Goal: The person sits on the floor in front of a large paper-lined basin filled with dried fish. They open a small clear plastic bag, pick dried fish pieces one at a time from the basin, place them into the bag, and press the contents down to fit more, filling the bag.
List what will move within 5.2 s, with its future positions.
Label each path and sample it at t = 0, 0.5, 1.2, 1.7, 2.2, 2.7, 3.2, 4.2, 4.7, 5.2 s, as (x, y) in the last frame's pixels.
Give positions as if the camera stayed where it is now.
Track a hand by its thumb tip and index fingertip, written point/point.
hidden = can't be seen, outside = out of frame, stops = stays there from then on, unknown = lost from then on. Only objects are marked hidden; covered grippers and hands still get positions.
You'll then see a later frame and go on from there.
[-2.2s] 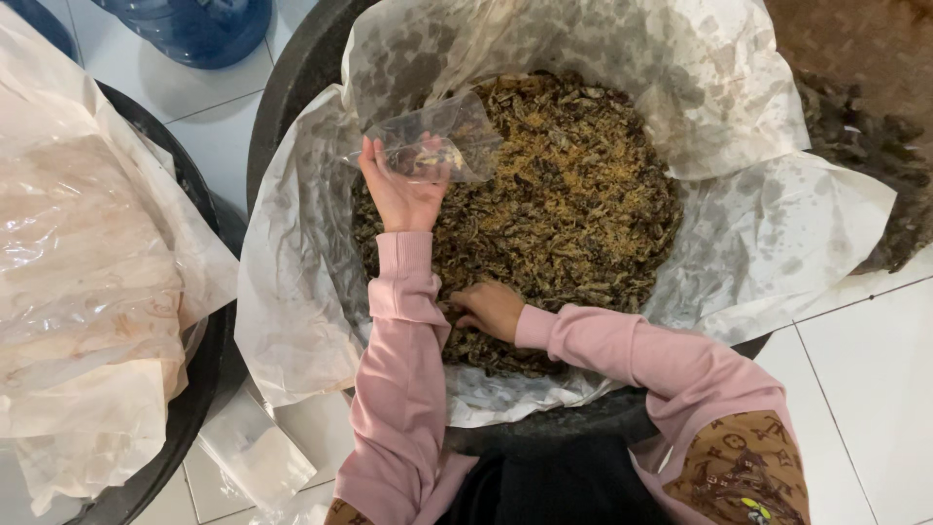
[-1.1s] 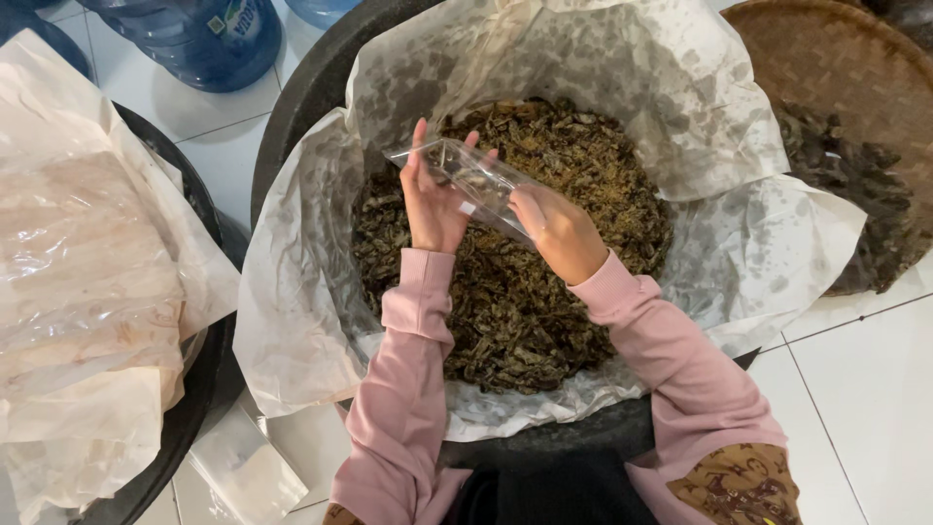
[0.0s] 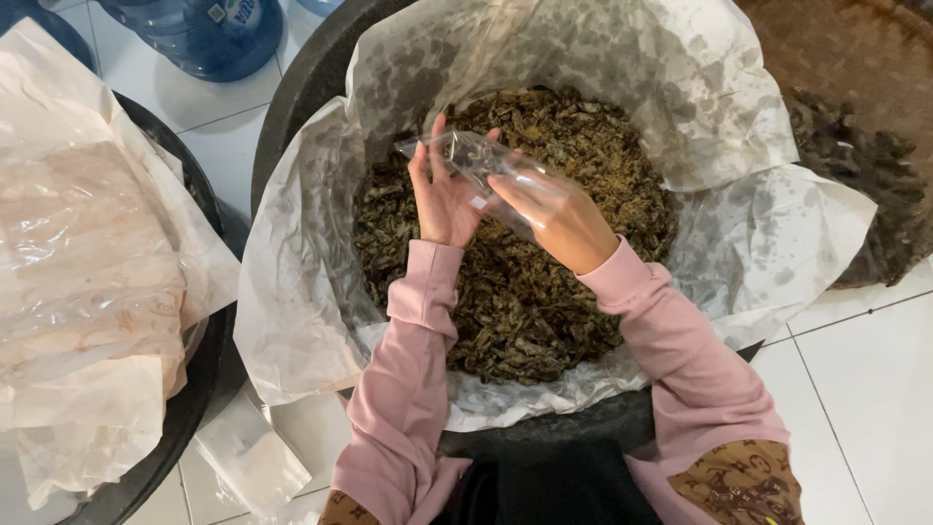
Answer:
small clear plastic bag: (488, 178) (416, 160) (410, 158) (427, 160) (469, 174) (485, 179) (475, 173) (438, 160) (476, 167) (499, 176)
pale dried fish piece: hidden hidden (453, 323) (551, 187) (489, 185) (479, 176) (469, 171) (428, 153) hidden hidden
slender dried fish piece: hidden hidden hidden hidden hidden hidden hidden (484, 310) (498, 185) (495, 187)
left hand: (415, 146)/(443, 113) (329, 158)/(363, 118) (325, 159)/(359, 120) (335, 152)/(363, 114) (382, 143)/(417, 108) (412, 148)/(439, 113) (395, 147)/(424, 111) (341, 148)/(369, 108) (377, 146)/(396, 103) (429, 155)/(456, 108)
right hand: (520, 204)/(496, 180) (497, 251)/(490, 246) (458, 333)/(449, 313) (534, 194)/(557, 179) (527, 208)/(515, 190) (524, 206)/(513, 178) (517, 213)/(506, 192) (499, 317)/(500, 301) (528, 197)/(529, 173) (514, 208)/(508, 179)

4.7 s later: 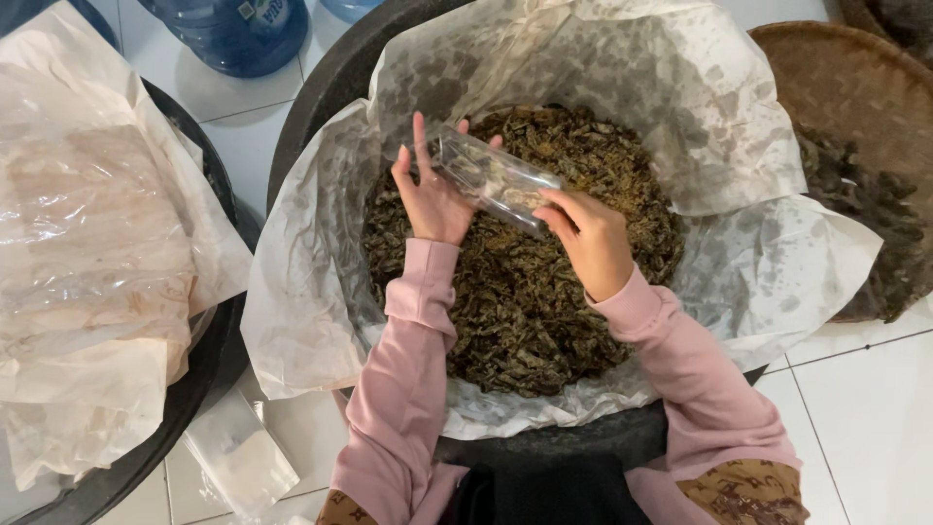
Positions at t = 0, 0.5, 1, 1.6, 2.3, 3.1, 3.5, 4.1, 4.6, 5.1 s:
small clear plastic bag: (493, 178) (515, 188) (525, 178) (488, 186) (473, 176) (471, 170) (472, 163) (503, 168) (534, 181) (535, 186)
slender dried fish piece: (513, 197) (510, 198) (513, 174) hidden hidden hidden hidden hidden hidden hidden
long thin dried fish piece: hidden hidden hidden hidden hidden (539, 277) (579, 164) (539, 173) (525, 184) (526, 192)
left hand: (397, 150)/(418, 111) (448, 162)/(477, 119) (461, 157)/(498, 133) (428, 161)/(460, 153) (399, 165)/(434, 151) (396, 164)/(431, 151) (401, 158)/(429, 140) (436, 154)/(468, 145) (483, 159)/(506, 154) (505, 169)/(515, 162)
right hand: (541, 210)/(544, 186) (527, 220)/(524, 192) (525, 221)/(524, 197) (554, 250)/(534, 239) (538, 353)/(528, 335) (559, 262)/(555, 253) (607, 173)/(613, 155) (565, 193)/(575, 176) (536, 215)/(536, 179) (531, 234)/(522, 199)

